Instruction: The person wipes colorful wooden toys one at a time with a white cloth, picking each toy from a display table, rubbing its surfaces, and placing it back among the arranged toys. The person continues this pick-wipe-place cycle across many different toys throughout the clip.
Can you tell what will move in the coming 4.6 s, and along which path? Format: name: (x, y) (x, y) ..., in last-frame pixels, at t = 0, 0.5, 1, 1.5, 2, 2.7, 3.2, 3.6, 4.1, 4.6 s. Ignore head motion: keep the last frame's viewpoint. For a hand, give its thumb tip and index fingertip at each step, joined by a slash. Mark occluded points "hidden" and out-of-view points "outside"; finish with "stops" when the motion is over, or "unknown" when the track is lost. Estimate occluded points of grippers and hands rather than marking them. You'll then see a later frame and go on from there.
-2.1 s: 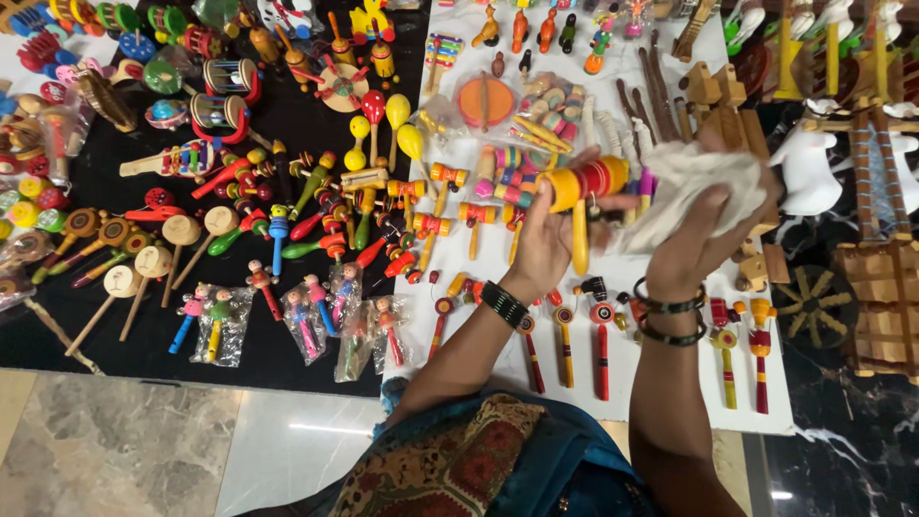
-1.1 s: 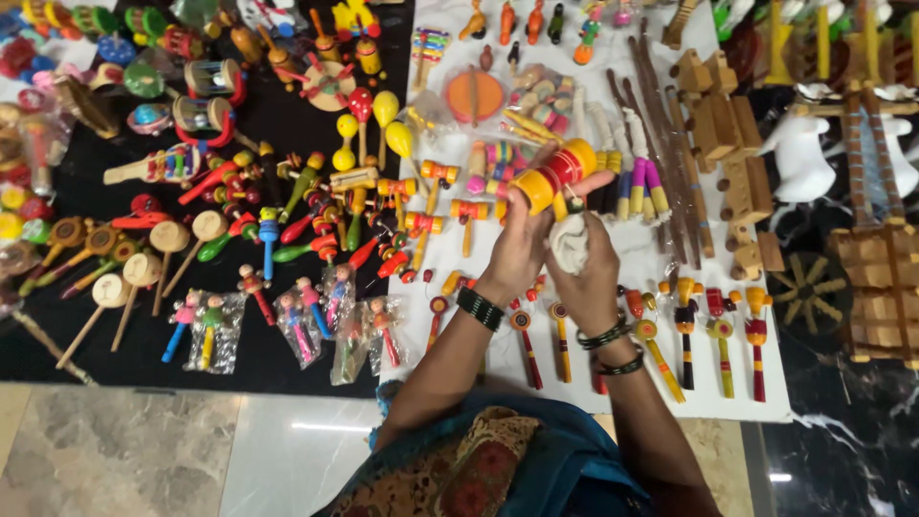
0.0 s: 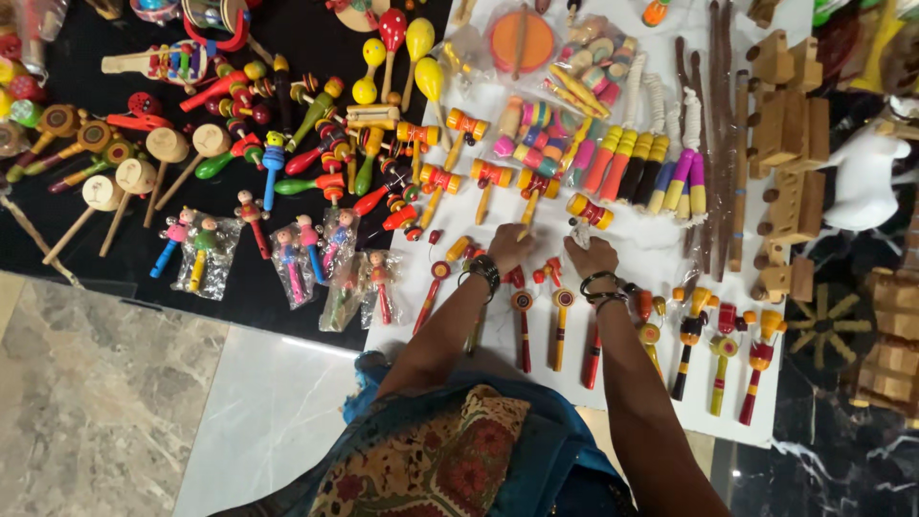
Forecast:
white cloth: (579, 233) (570, 213) (580, 199) (553, 187) (541, 128) (612, 163) (590, 219) (648, 215) (612, 224) (600, 227)
yellow and red drum rattle: (590, 211) (580, 193) (564, 194) stops
yellow and red drum rattle: (439, 180) (439, 180) (438, 175) (436, 169) (507, 121) (607, 210) (583, 214) (586, 187) (582, 189) (589, 165)
left hand: (549, 229)/(541, 218) (537, 219)/(528, 202) (441, 193)/(439, 185) (441, 191)/(438, 193) (513, 177)/(503, 159) (570, 247)/(575, 213) (564, 231)/(567, 195) (533, 229)/(544, 207) (546, 261)/(558, 226) (548, 228)/(556, 193)
right hand: (552, 224)/(578, 238) (543, 205)/(567, 216) (549, 191)/(574, 201) (567, 149)/(564, 147) (540, 134)/(567, 97) (634, 133)/(603, 148) (580, 203)/(606, 184) (619, 205)/(626, 183) (573, 219)/(622, 185) (615, 220)/(603, 173)

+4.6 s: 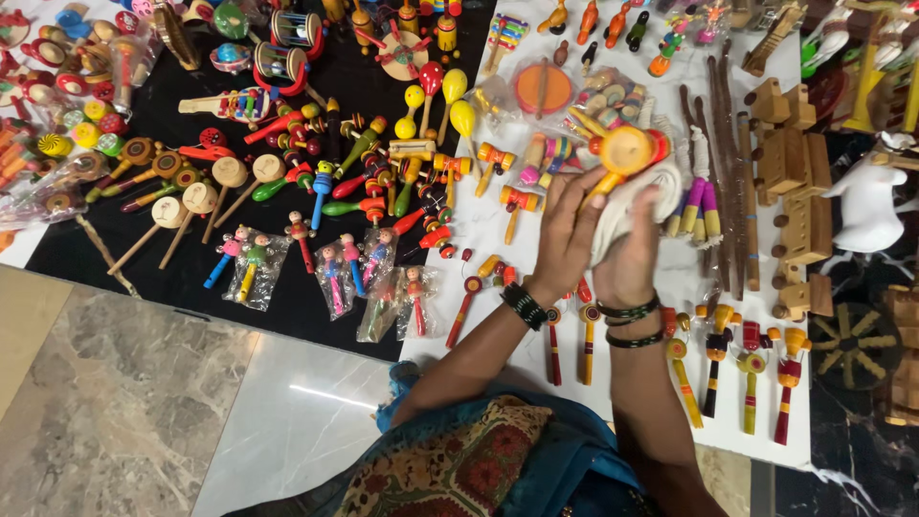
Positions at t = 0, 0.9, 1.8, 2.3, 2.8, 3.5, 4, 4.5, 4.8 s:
white cloth: (640, 204) (658, 201) (563, 214) (574, 222) (620, 217) (639, 215) (641, 199) (642, 193) (646, 189)
yellow and red drum rattle: (629, 151) (557, 176) (546, 167) (512, 175) (474, 187) (496, 192) (496, 200) stops
left hand: (597, 201)/(604, 171) (576, 204)/(538, 149) (534, 170)/(523, 152) (518, 189)/(519, 190) (477, 192)/(452, 178) (494, 195)/(468, 174) (500, 204)/(476, 193) (494, 165)/(490, 148) (499, 148)/(493, 135)
right hand: (655, 193)/(640, 161) (650, 214)/(646, 187) (546, 224)/(577, 194) (560, 218)/(569, 218) (629, 196)/(623, 204) (660, 191)/(655, 194) (659, 175)/(653, 179) stops

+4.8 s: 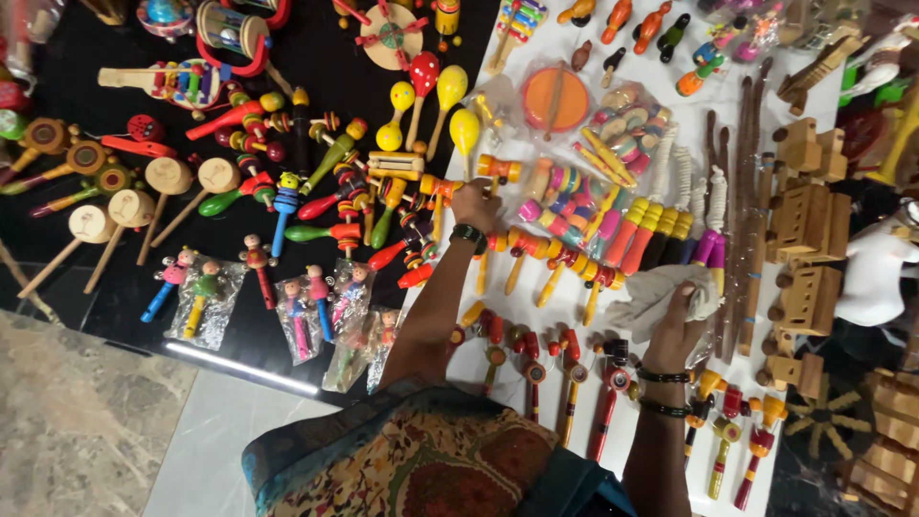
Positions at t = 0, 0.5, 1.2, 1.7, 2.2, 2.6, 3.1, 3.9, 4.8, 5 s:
white cloth: (666, 294) (647, 289) (746, 387) outside outside outside (756, 435) (658, 381) (513, 375) (415, 375)
yellow and orange drum rattle: (498, 169) (615, 238) (646, 330) (646, 397) (696, 438) (711, 445) (668, 346) (647, 283) (490, 287) (446, 270)
left hand: (500, 195)/(494, 177) (580, 267)/(588, 251) (631, 394)/(617, 366) (644, 451)/(646, 441) outside/(673, 510) outside/(658, 490) (638, 406)/(637, 383) (621, 379)/(626, 346) (461, 345)/(463, 302) (414, 319)/(418, 275)
right hand: (686, 285)/(675, 287) (626, 278)/(654, 261) (810, 406)/(748, 339) outside/(729, 514) (793, 516)/(778, 474) outside/(791, 467) (769, 425)/(728, 376) (621, 369)/(634, 347) (488, 361)/(495, 346) (421, 379)/(431, 355)

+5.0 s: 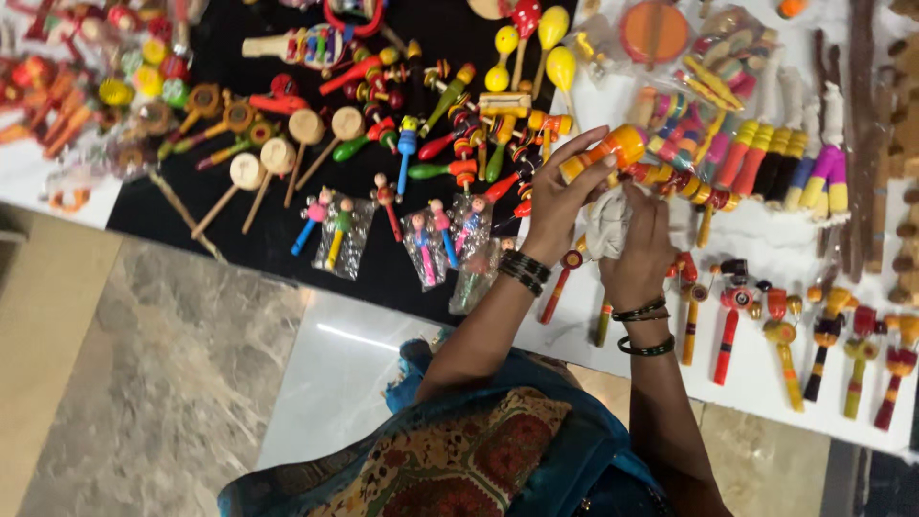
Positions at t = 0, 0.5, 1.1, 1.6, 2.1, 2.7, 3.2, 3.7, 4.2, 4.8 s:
white cloth: (609, 223) (599, 225) (628, 216) (652, 205) (669, 185) (608, 177) (591, 176) hidden hidden hidden
yellow and orange drum rattle: (603, 155) (601, 167) (622, 150) (644, 141) (660, 129) (606, 134) (559, 118) (571, 127) (579, 127) (613, 148)
left hand: (612, 165)/(604, 134) (604, 177)/(605, 146) (632, 164)/(623, 136) (652, 160)/(647, 121) (557, 152)/(554, 126) (547, 185)/(543, 175) (585, 132)/(585, 134) (595, 145)/(586, 147) (605, 144)/(599, 141) (634, 172)/(624, 172)
right hand: (610, 231)/(632, 194) (603, 230)/(621, 199) (635, 234)/(651, 187) (633, 217)/(663, 180) (642, 157)/(641, 158) (586, 157)/(615, 156) (583, 181)/(600, 158) (676, 161)/(695, 159) (675, 173)/(690, 185) (707, 197)/(722, 204)

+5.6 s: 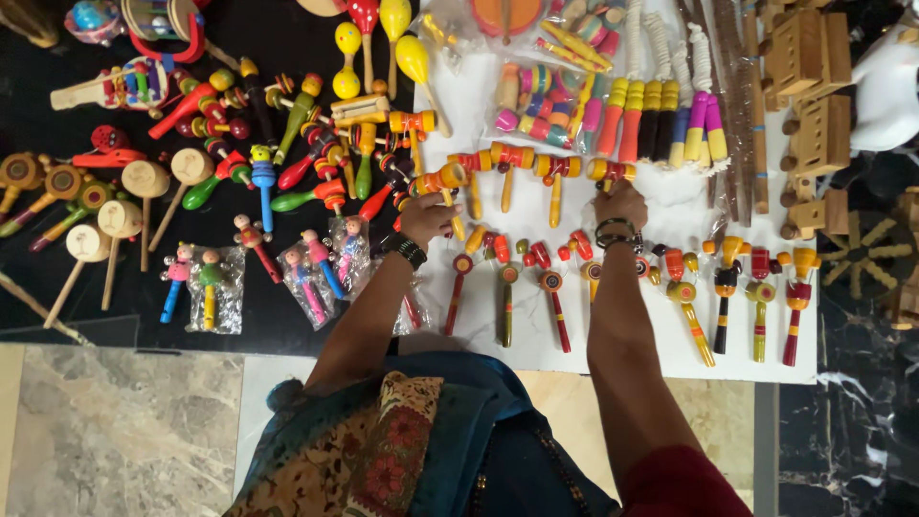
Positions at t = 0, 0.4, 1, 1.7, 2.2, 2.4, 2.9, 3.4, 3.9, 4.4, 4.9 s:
white cloth: hidden hidden hidden hidden hidden hidden hidden hidden (508, 155) (440, 155) (483, 216)
yellow and red drum rattle: (471, 162) (471, 162) (471, 162) (471, 162) (469, 163) (488, 160) (494, 148) stops
yellow and orange drum rattle: (438, 181) (431, 176) (424, 173) (411, 170) (430, 168) (433, 161) (447, 154) (453, 159) stops
yellow and orange drum rattle: (412, 122) (412, 122) (412, 122) (412, 122) (412, 122) (412, 122) (412, 122) (412, 120) (417, 106) (468, 169) (484, 158)
yellow and red drum rattle: (513, 155) (513, 155) (513, 155) (522, 157) (535, 155) stops
yellow and maroon drum rattle: (557, 167) (557, 167) (573, 166) stops
left hand: (468, 199)/(463, 192) (457, 197)/(452, 192) (451, 188)/(445, 183) (436, 182)/(431, 178) (445, 182)/(434, 176) (442, 177)/(429, 172) (452, 162)/(437, 151) (411, 130)/(394, 132) (411, 119)/(397, 125) (436, 213)/(420, 207) (429, 234)/(416, 211)
right hand: (593, 181)/(610, 181) (583, 182)/(602, 183) (540, 184)/(565, 194) (483, 177)/(511, 184) (435, 184)/(463, 189) (445, 178)/(471, 185) (453, 161)/(477, 171) (500, 132)/(501, 144) (544, 124)/(524, 114) (426, 159)/(453, 123) (486, 158)/(465, 155)

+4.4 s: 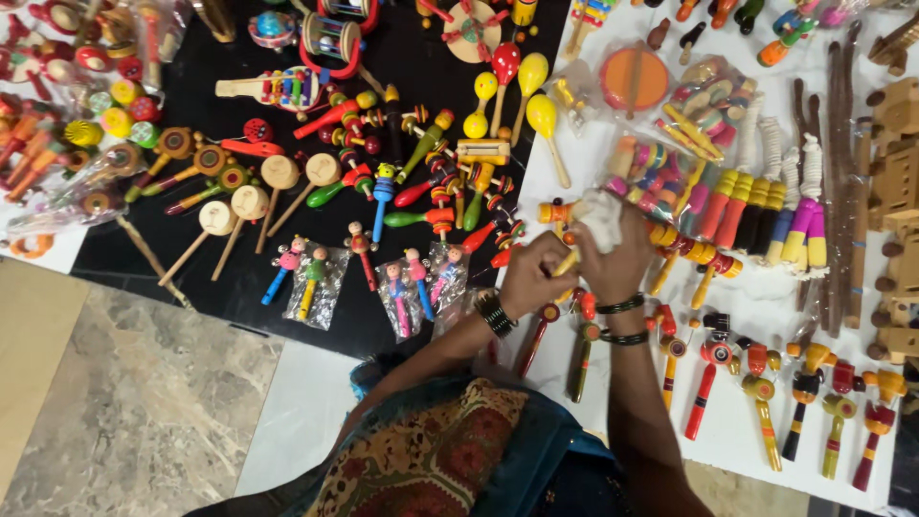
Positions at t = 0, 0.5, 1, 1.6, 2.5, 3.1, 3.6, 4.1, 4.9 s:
white cloth: (599, 220) (625, 283) (654, 238) (670, 243) (606, 265) (514, 247) (524, 233) (555, 232) (534, 248)
yellow and orange drum rattle: (592, 230) (620, 229) (637, 265) (577, 217) (646, 190) (505, 170) (512, 154) (533, 153) (535, 180)
left hand: (577, 270)/(564, 261) (585, 292)/(578, 269) (580, 309)/(575, 315) (533, 274)/(554, 280) (563, 263)/(574, 246) (501, 212)/(510, 174) (511, 197)/(498, 137) (529, 185)/(525, 133) (505, 209)/(529, 160)
right hand: (585, 221)/(619, 195) (645, 233)/(623, 225) (672, 272)/(664, 239) (683, 244)/(665, 225) (615, 240)/(591, 235) (498, 260)/(530, 228) (521, 242)/(545, 216) (546, 239)/(570, 212) (537, 242)/(551, 227)

